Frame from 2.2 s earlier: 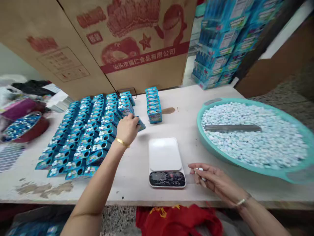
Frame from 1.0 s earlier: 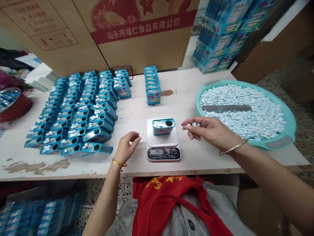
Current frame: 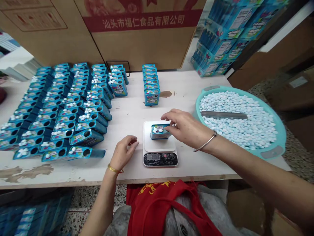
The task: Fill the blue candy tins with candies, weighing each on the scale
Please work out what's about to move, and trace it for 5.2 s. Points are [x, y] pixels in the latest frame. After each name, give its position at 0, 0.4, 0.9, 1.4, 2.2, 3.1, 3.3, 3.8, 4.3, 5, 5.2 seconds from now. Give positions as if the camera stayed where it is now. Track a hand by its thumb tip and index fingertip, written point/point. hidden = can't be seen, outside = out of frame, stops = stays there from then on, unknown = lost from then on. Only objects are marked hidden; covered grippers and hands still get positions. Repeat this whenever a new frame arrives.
blue candy tin: [160, 131] [160, 131] [160, 131] [160, 131] [158, 111] [153, 102] stops
blue candy tin: [119, 89] [119, 89] [119, 89] [119, 89] [119, 89] [115, 88] [116, 90] [164, 131] [160, 131] stops
handful of white and blue candies: [173, 123] hidden hidden hidden hidden hidden hidden [246, 123] [220, 139] [180, 123] [174, 126]
left hand: [138, 142]/[138, 141] [138, 142]/[138, 141] [137, 143]/[137, 141] [155, 147]/[151, 129] [162, 114]/[159, 106] [117, 88]/[119, 86] [119, 90]/[121, 91] [165, 132]/[169, 125] [137, 145]/[134, 144] [135, 160]/[135, 157] [135, 160]/[135, 156]
right hand: [169, 125]/[161, 121] [187, 113]/[182, 110] [216, 130]/[217, 125] [219, 127]/[216, 130] [213, 126]/[211, 123] [210, 126]/[207, 126] [218, 125]/[214, 124] [252, 119]/[250, 118] [221, 137]/[223, 133] [169, 126]/[168, 126] [168, 128]/[165, 128]

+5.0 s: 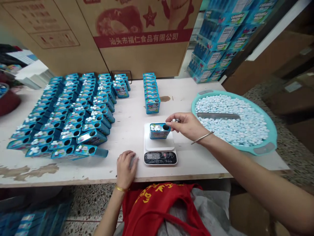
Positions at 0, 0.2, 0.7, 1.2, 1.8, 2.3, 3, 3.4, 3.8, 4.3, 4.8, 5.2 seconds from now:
left hand: [136, 158]/[136, 155] [136, 158]/[136, 155] [136, 157]/[136, 155] [136, 158]/[136, 154] [176, 182]/[182, 176] [180, 186]/[181, 185] [180, 184]/[177, 183] [182, 182]/[182, 182] [165, 126]/[166, 121] [154, 137]/[154, 123] [157, 139]/[157, 126] [170, 135]/[170, 122]
right hand: [166, 124]/[166, 124] [166, 126]/[164, 126] [161, 126]/[157, 122] [219, 130]/[223, 129] [221, 131]/[221, 128] [220, 131]/[220, 127] [226, 132]/[221, 130] [239, 134]/[234, 128] [233, 133]/[235, 127] [224, 132]/[225, 131] [223, 133]/[221, 132] [224, 133]/[221, 131]

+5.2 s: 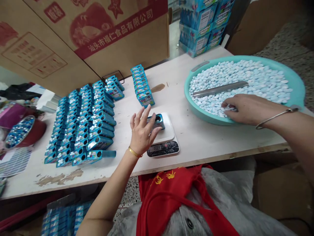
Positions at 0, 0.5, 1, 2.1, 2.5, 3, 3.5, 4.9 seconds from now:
blue candy tin: [156, 122] [156, 122] [156, 122] [156, 122] [144, 104] stops
blue candy tin: [115, 92] [115, 92] [115, 92] [115, 92] [115, 92] [115, 92] [111, 95] [154, 126]
handful of white and blue candies: hidden hidden hidden hidden [183, 137] [183, 137] [182, 135] [228, 92]
left hand: [160, 128]/[157, 115] [135, 149]/[134, 144] [139, 152]/[139, 148] [139, 147]/[134, 138] [144, 107]/[142, 100] [140, 105]/[136, 96] [112, 95]/[113, 95] [137, 153]/[137, 149]
right hand: [225, 110]/[223, 108] [233, 98]/[230, 95] [215, 110]/[214, 112] [156, 116]/[154, 110] [178, 132]/[179, 133] [179, 132]/[178, 133] [179, 131]/[177, 132] [223, 96]/[221, 94]

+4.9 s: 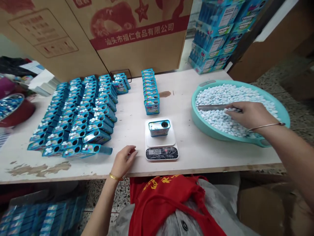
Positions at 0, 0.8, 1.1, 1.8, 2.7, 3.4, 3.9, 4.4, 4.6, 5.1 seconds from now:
blue candy tin: [159, 128] [159, 128] [159, 128] [159, 128] [161, 125] [160, 125] [160, 125] [154, 106] [151, 109] [149, 113]
white digital scale: [160, 140] [160, 140] [160, 140] [160, 140] [160, 140] [160, 140] [160, 140] [159, 139] [151, 148] [141, 153]
handful of white and blue candies: [231, 109] hidden hidden [192, 134] [178, 139] [183, 142] [182, 139] [174, 142] [172, 143] [164, 146]
left hand: [137, 152]/[137, 149] [138, 152]/[138, 150] [138, 152]/[139, 149] [139, 151]/[139, 150] [169, 137]/[168, 124] [160, 139]/[158, 121] [160, 137]/[162, 123] [154, 111]/[153, 103] [152, 111]/[151, 104] [119, 87]/[117, 83]
right hand: [227, 112]/[225, 110] [165, 123]/[160, 124] [164, 122]/[159, 125] [187, 131]/[186, 129] [178, 128]/[173, 132] [180, 135]/[178, 135] [179, 132]/[177, 134] [169, 126]/[168, 119] [162, 133]/[160, 124] [159, 136]/[158, 142]

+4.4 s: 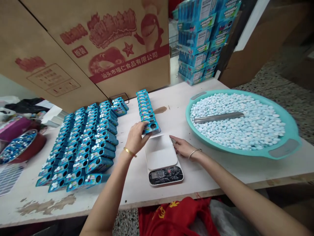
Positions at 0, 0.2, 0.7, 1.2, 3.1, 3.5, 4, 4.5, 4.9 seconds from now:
blue candy tin: [119, 109] [119, 109] [116, 112] [115, 117] [147, 167] [147, 167] [134, 167] [135, 159] [132, 161]
white digital scale: [163, 159] [156, 171] [138, 180] stops
handful of white and blue candies: [178, 164] [175, 165] [168, 169] [168, 170] [177, 178] [164, 183] [146, 190] [147, 178] [147, 169]
left hand: [152, 134]/[150, 126] [151, 132]/[149, 125] [119, 113]/[116, 109] [117, 116]/[118, 116] unknown
right hand: [170, 145]/[169, 136] [164, 154]/[161, 143] [161, 159]/[161, 164] [162, 162]/[161, 166] [173, 171]/[173, 168] [154, 180]/[159, 176] [146, 177]/[144, 179] [149, 160]/[145, 160] [147, 160]/[146, 160]

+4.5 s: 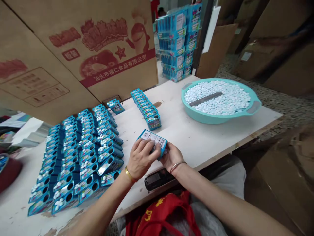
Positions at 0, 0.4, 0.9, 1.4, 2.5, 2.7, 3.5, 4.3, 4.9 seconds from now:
blue candy tin: [152, 142] [150, 144] [153, 147] [150, 150] [150, 152] [150, 152] [150, 152] [153, 144] [158, 124]
handful of white and blue candies: [167, 156] [165, 149] [168, 151] [178, 158] [179, 168] [176, 163] [193, 170] [193, 157] [187, 151]
left hand: [153, 149]/[160, 146] [151, 151]/[158, 149] [153, 153]/[150, 146] [153, 160]/[141, 145] [183, 179]/[182, 179] [179, 173]/[178, 174] [197, 181]/[196, 179] [155, 148]/[153, 140] [157, 130]/[152, 112]
right hand: [164, 141]/[161, 140] [162, 142]/[162, 141] [167, 143]/[166, 145] [176, 150]/[173, 149] [179, 164]/[173, 160] [175, 160]/[169, 155] [193, 165]/[186, 158] [192, 152]/[189, 149] [185, 146]/[183, 144]

